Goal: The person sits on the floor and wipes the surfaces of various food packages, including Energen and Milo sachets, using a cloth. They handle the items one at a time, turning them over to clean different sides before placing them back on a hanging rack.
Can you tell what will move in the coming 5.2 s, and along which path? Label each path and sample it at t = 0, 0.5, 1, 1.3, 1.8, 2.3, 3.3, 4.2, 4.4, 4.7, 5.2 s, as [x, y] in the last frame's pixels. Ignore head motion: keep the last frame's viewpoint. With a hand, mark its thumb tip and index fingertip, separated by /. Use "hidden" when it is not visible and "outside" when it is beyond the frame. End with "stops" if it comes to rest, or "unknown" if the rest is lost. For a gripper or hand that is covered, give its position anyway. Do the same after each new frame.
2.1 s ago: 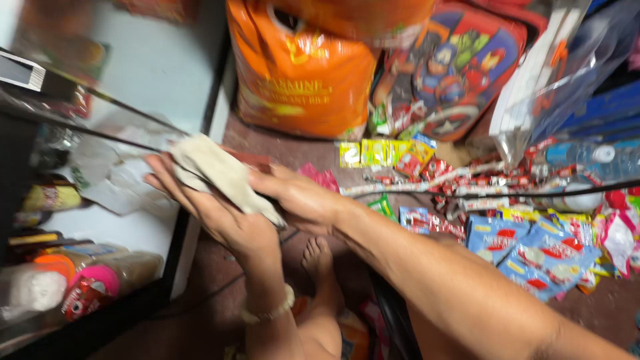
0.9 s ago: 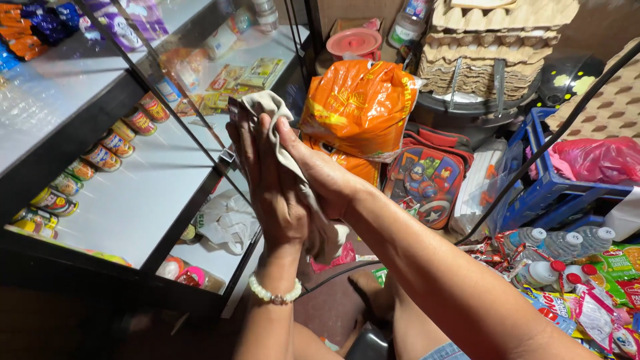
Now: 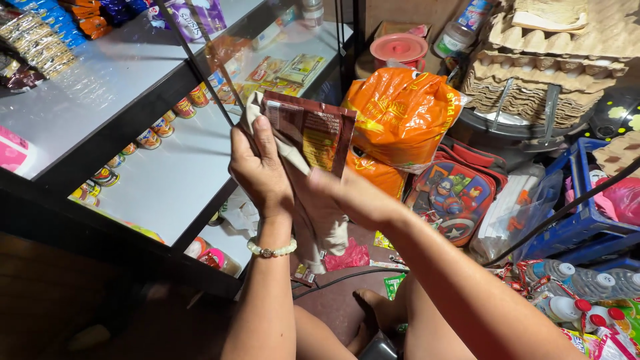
beige wiping cloth: [305, 190] [317, 184] [321, 179] [311, 176] [295, 212] [311, 180] [296, 217] [316, 194] [315, 193] [303, 214] [293, 213]
strip of brown Energen sachets: [312, 140] [323, 130] [270, 131] [258, 135] [299, 143] [299, 150] [297, 164] [324, 171] [322, 170] [303, 170] [298, 176]
left hand: [261, 118]/[262, 124] [305, 157]/[279, 134] [312, 165]/[296, 130] [306, 173]/[286, 138] [245, 142]/[246, 155] [299, 150]/[281, 125] [250, 160]/[251, 161] [297, 160]/[287, 139] [297, 164]/[283, 143] [258, 165]/[268, 161] [256, 152]/[258, 153]
right hand: [314, 174]/[295, 161] [329, 154]/[288, 166] [325, 137]/[286, 142] [316, 141]/[277, 147] [324, 133]/[285, 150] [322, 146]/[285, 156] [333, 123]/[283, 141] [347, 140]/[291, 157] [341, 140]/[289, 153] [331, 143]/[285, 156] [338, 167]/[343, 181]

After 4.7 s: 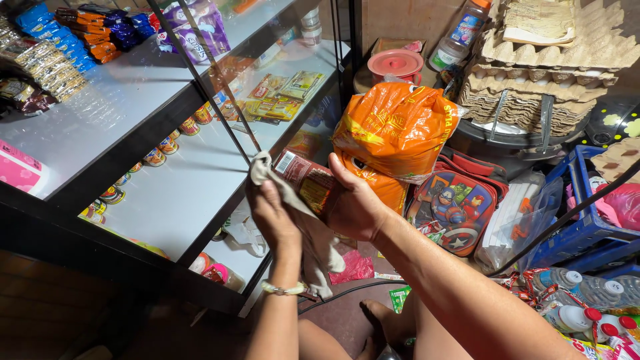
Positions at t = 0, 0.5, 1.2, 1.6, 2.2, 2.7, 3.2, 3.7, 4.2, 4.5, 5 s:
beige wiping cloth: [308, 225] [298, 225] [329, 226] [318, 199] [313, 219] [329, 258] [321, 291] [332, 278] [359, 277] [352, 292] [357, 298]
strip of brown Energen sachets: [308, 182] [303, 188] hidden hidden [304, 168] [291, 177] [274, 190] [315, 206] [335, 159] [318, 179] [323, 172]
left hand: [264, 178]/[274, 173] [262, 166]/[263, 166] [311, 172]/[291, 144] [313, 183]/[291, 150] [293, 177]/[261, 147] [310, 220]/[269, 169] [262, 230]/[207, 188] [268, 194]/[273, 200] [324, 207]/[294, 180] [312, 244]/[269, 206] [326, 242]/[282, 207]
right hand: [334, 155]/[289, 169] [342, 178]/[347, 191] [321, 158]/[288, 161] [321, 153]/[279, 163] [321, 154]/[276, 163] [317, 160]/[262, 162] [303, 184]/[246, 192] [353, 170]/[286, 186] [357, 198]/[313, 213] [347, 196]/[297, 204] [347, 202]/[298, 207]

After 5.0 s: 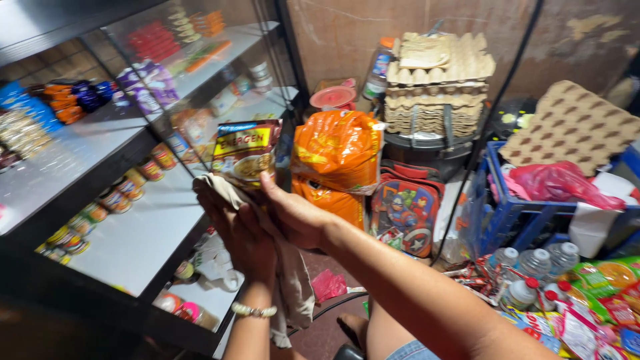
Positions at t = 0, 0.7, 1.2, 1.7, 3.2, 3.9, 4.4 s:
beige wiping cloth: [280, 250] [286, 252] [269, 264] [244, 277] [271, 252] [253, 277] [264, 235]
strip of brown Energen sachets: [246, 158] [265, 167] [249, 194] [245, 233] hidden [256, 235] [320, 279]
left hand: [246, 203]/[212, 184] [257, 201]/[234, 181] [227, 211]/[209, 208] [192, 217]/[179, 220] [261, 236]/[232, 218] [203, 221]/[197, 226] [273, 239]/[251, 217]
right hand: [265, 176]/[233, 192] [276, 183]/[245, 199] [261, 175]/[230, 198] [238, 218]/[218, 242] [250, 200]/[219, 230] [259, 220]/[240, 244] [267, 208]/[237, 236]

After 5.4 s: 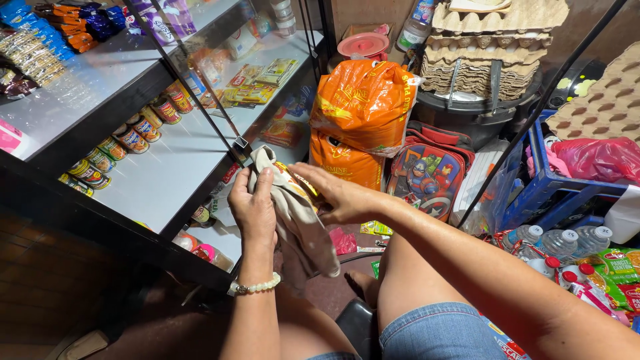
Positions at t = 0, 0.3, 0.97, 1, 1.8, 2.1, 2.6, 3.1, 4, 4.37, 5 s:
beige wiping cloth: [295, 215] [286, 206] [276, 199] [275, 199] [287, 232] [285, 221] [284, 199] [276, 186] [284, 217] [264, 209] [296, 231]
strip of brown Energen sachets: [302, 186] [288, 173] [255, 144] [254, 144] [292, 187] [286, 165] [269, 159] [313, 183] [294, 196] stops
left hand: [265, 169]/[267, 164] [220, 174]/[227, 162] [298, 178]/[277, 152] [308, 179]/[285, 151] [252, 175]/[253, 175] [233, 158]/[240, 168] [315, 179]/[301, 155] [291, 178]/[285, 173] [241, 173]/[228, 169] [308, 189]/[293, 172] [258, 186]/[255, 182]
right hand: [316, 211]/[293, 166] [299, 179]/[286, 169] [303, 148]/[268, 167] [304, 147]/[269, 164] [298, 135]/[266, 138] [298, 202]/[283, 196] [324, 150]/[284, 165] [303, 161]/[279, 172] [301, 188]/[283, 195] [315, 156]/[277, 185] [311, 149]/[273, 170]

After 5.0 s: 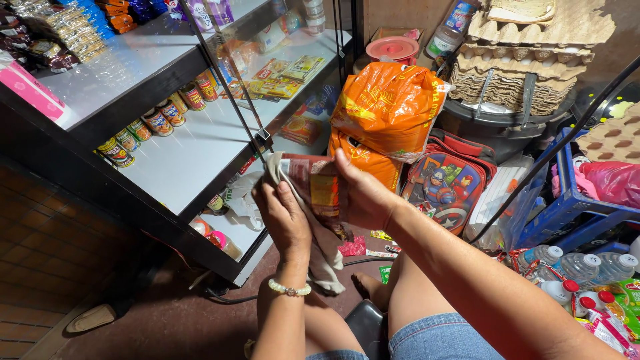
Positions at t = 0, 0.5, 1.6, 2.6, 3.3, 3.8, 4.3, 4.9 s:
beige wiping cloth: [315, 230] [305, 215] [318, 247] [323, 209] [297, 179] [324, 226] [305, 188] [308, 179]
strip of brown Energen sachets: [318, 192] [320, 188] [313, 192] [333, 180] [344, 184] [325, 176] [326, 164] [331, 145]
left hand: [282, 182]/[278, 177] [273, 165]/[277, 174] [269, 187]/[280, 192] [304, 165]/[307, 157] [329, 158]/[318, 134] [299, 153]/[283, 149] [294, 158]/[278, 148] [335, 178]/[312, 158]
right hand: [339, 149]/[297, 167] [345, 158]/[307, 177] [334, 148]/[295, 164] [347, 144]/[317, 159] [365, 135]/[307, 156] [343, 131]/[311, 123] [341, 166]/[308, 173] [360, 147]/[311, 167]

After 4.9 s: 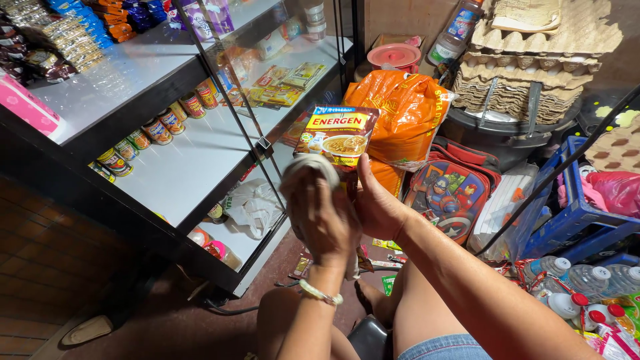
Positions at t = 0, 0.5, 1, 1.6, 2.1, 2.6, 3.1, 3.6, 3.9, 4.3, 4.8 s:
beige wiping cloth: [312, 190] [326, 240] [316, 206] [313, 195] [319, 244] [307, 222] [330, 242] [319, 226] [334, 230] [340, 218] [317, 208]
strip of brown Energen sachets: [335, 155] [333, 180] [327, 185] [303, 161] [326, 189] [330, 201] [327, 190] [333, 192] [317, 170] [321, 151] [316, 156]
left hand: [340, 190]/[317, 169] [299, 180]/[299, 183] [307, 180]/[292, 170] [352, 197]/[338, 180] [283, 180]/[285, 181] [301, 174]/[296, 166] [294, 186]/[297, 188] [296, 168]/[300, 172] [294, 169]/[302, 169] [356, 202]/[345, 187] [334, 188]/[327, 182]
right hand: [365, 158]/[315, 177] [366, 144]/[319, 159] [346, 174]/[309, 181] [352, 161]/[308, 185] [361, 152]/[317, 164] [352, 183]/[308, 189] [360, 164]/[317, 180] [356, 209]/[365, 167] [340, 207]/[326, 168] [352, 171]/[324, 180] [357, 164]/[314, 180]

